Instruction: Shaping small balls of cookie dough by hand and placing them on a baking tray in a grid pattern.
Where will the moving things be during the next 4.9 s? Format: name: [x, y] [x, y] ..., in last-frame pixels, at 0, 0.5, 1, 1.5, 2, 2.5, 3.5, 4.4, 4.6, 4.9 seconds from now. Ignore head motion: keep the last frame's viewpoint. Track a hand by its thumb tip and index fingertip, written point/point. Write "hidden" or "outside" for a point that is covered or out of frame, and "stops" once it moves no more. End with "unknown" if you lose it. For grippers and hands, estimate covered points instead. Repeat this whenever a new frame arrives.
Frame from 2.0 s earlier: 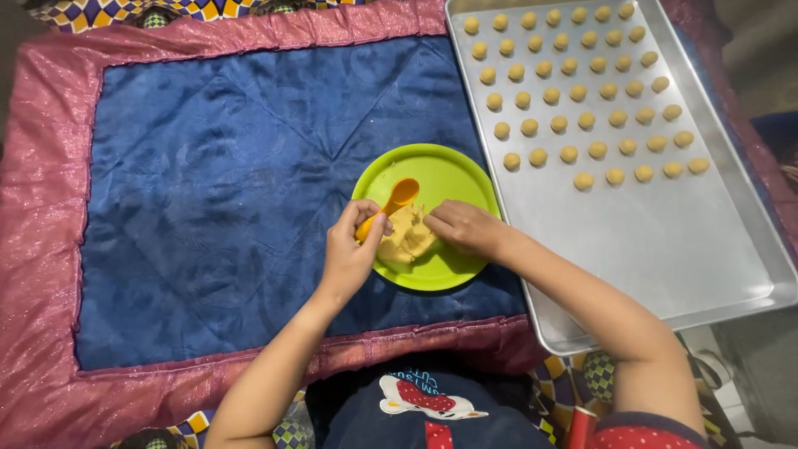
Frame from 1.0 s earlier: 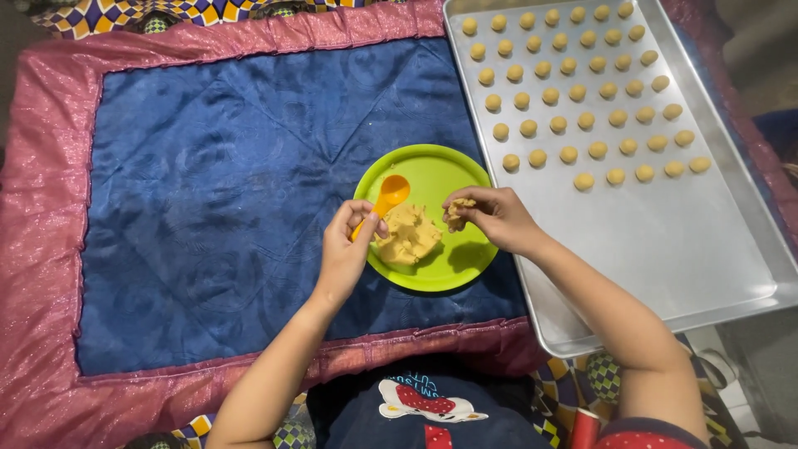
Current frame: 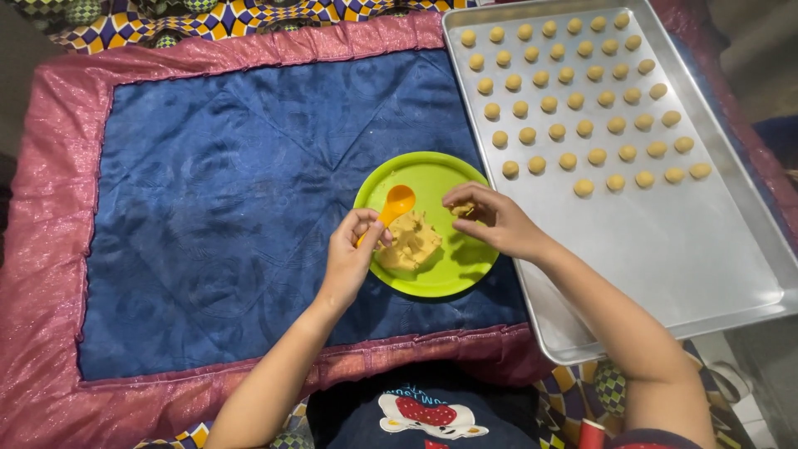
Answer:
orange plastic measuring spoon: [385, 217] [389, 218] [388, 219] [400, 225] [433, 247] stops
small piece of cookie dough: [464, 210] [451, 215] [453, 218] [453, 227] [448, 232] [456, 236] [456, 237] [458, 240] [456, 236] [451, 236]
left hand: [379, 222]/[384, 218] [380, 225]/[386, 219] [347, 210]/[397, 210] [392, 235]/[409, 219] [422, 262]/[433, 243] [424, 262]/[443, 247] [425, 265]/[444, 252] [429, 270]/[445, 256] [430, 266]/[446, 252] [427, 265]/[441, 251]
right hand: [458, 221]/[445, 203] [457, 228]/[433, 204] [460, 216]/[443, 212] [452, 233]/[441, 217] [442, 241]/[431, 201] [448, 252]/[439, 230] [470, 214]/[439, 228] [461, 223]/[440, 227] [447, 240]/[439, 229] [455, 227]/[431, 219]

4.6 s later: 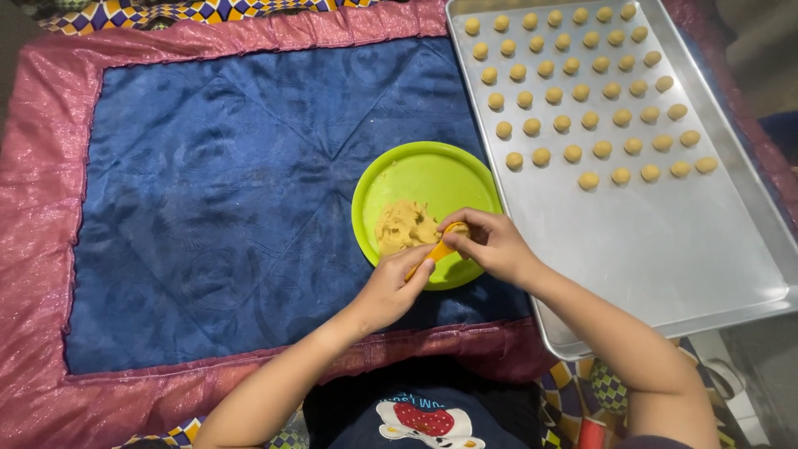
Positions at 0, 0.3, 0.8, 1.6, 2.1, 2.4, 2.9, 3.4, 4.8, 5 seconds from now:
orange plastic measuring spoon: [438, 252] [434, 249] [433, 254] [411, 232] [380, 211] [375, 210] [363, 244] stops
small piece of cookie dough: [456, 232] [451, 232] [454, 232] [474, 221] [464, 215] [457, 207] [460, 209] [455, 216] [419, 152] [418, 157]
left hand: [429, 262]/[446, 248] [427, 261]/[441, 247] [427, 262]/[440, 249] [401, 238]/[408, 222] [372, 200]/[366, 199] [375, 195]/[365, 187] [455, 250]/[457, 236] [441, 231]/[446, 222] [384, 72]/[426, 71] [376, 70]/[426, 73]
right hand: [447, 236]/[439, 225] [455, 222]/[431, 215] [444, 240]/[441, 222] [462, 222]/[455, 191] [467, 216]/[444, 205] [459, 226]/[439, 186] [444, 239]/[445, 181] [446, 242]/[439, 188] [453, 184]/[478, 88] [450, 194]/[450, 96]

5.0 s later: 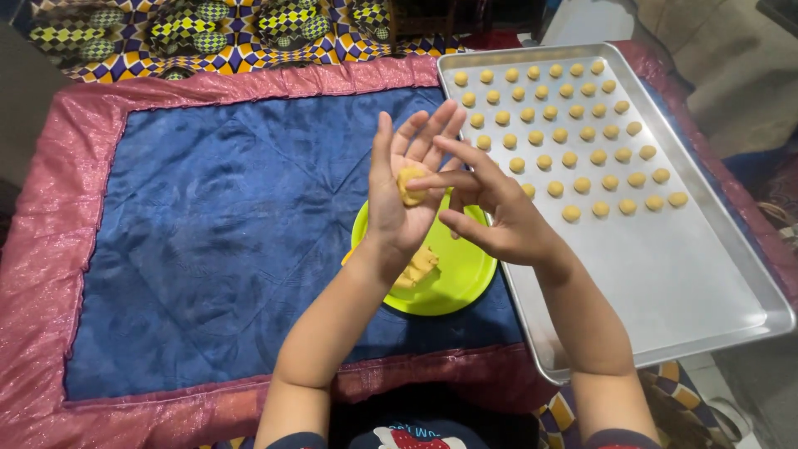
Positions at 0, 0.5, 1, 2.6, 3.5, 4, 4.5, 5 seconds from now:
left hand: [377, 116]/[419, 119] [397, 122]/[417, 127] [386, 145]/[434, 110] [481, 180]/[507, 163] [438, 172]/[482, 156] [454, 197]/[477, 144] [436, 268]/[502, 159] [468, 216]/[510, 172]
right hand: [441, 217]/[438, 136] [481, 195]/[481, 144] [424, 314]/[375, 233] [491, 244]/[465, 138] [443, 258]/[418, 184] [437, 289]/[385, 216] [445, 284]/[391, 220] [468, 239]/[420, 164]

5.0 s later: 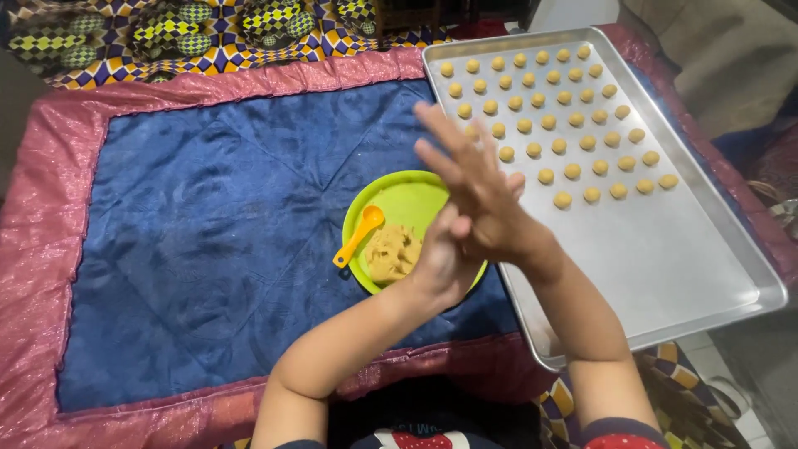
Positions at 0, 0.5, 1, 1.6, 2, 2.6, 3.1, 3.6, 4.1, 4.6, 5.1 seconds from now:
left hand: [455, 215]/[497, 169] [463, 188]/[493, 175] [423, 220]/[461, 147] [447, 196]/[477, 177] [402, 196]/[458, 142] [435, 211]/[471, 162] [443, 222]/[486, 167] [469, 222]/[510, 180] [482, 205]/[513, 172] [443, 218]/[478, 166] [431, 229]/[467, 146]
right hand: [455, 239]/[404, 164] [455, 223]/[421, 148] [432, 291]/[378, 224] [445, 275]/[393, 203] [448, 281]/[398, 204] [433, 304]/[376, 240] [434, 301]/[371, 255] [444, 280]/[389, 215] [444, 243]/[411, 173] [445, 280]/[394, 211] [427, 293]/[374, 225]

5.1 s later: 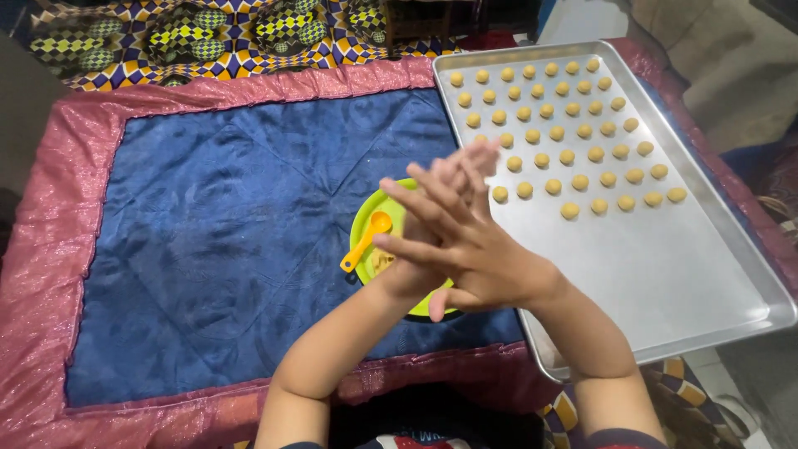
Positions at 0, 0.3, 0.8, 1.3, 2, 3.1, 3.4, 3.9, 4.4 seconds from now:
left hand: [436, 230]/[471, 149] [450, 189]/[478, 171] [462, 259]/[475, 152] [465, 237]/[491, 156] [464, 225]/[481, 161] [470, 237]/[519, 183] [436, 266]/[498, 173] [453, 218]/[509, 173] [436, 207]/[472, 160]
right hand: [431, 294]/[379, 226] [443, 262]/[404, 196] [434, 281]/[390, 226] [435, 307]/[379, 242] [438, 276]/[395, 214] [444, 261]/[411, 187] [441, 281]/[392, 215] [442, 254]/[412, 184] [430, 269]/[395, 206]

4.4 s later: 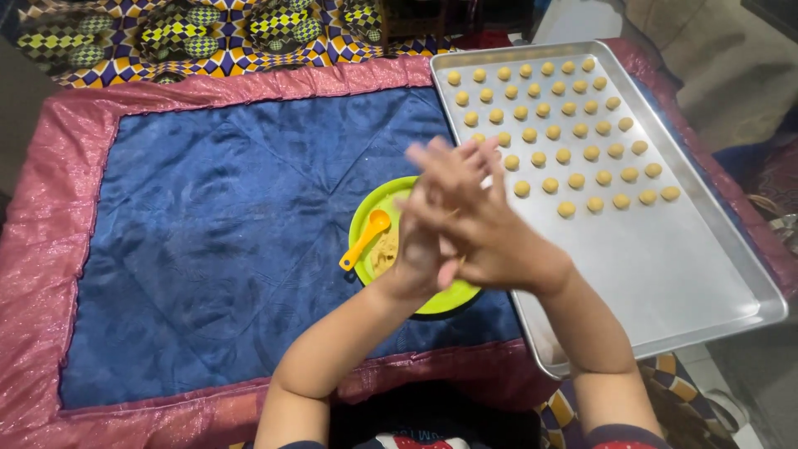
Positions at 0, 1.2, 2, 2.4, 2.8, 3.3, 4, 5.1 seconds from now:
small piece of cookie dough: hidden hidden [443, 228] hidden hidden hidden hidden [473, 183]
left hand: [434, 206]/[470, 159] [453, 202]/[488, 157] [436, 232]/[466, 152] [502, 231]/[491, 143] [438, 283]/[460, 161] [464, 279]/[509, 187] [460, 252]/[473, 182] [463, 173]/[478, 129]
right hand: [429, 268]/[393, 205] [429, 253]/[391, 211] [446, 259]/[408, 182] [445, 260]/[403, 185] [438, 257]/[402, 180] [441, 282]/[395, 205] [441, 302]/[385, 225] [445, 191]/[455, 157]

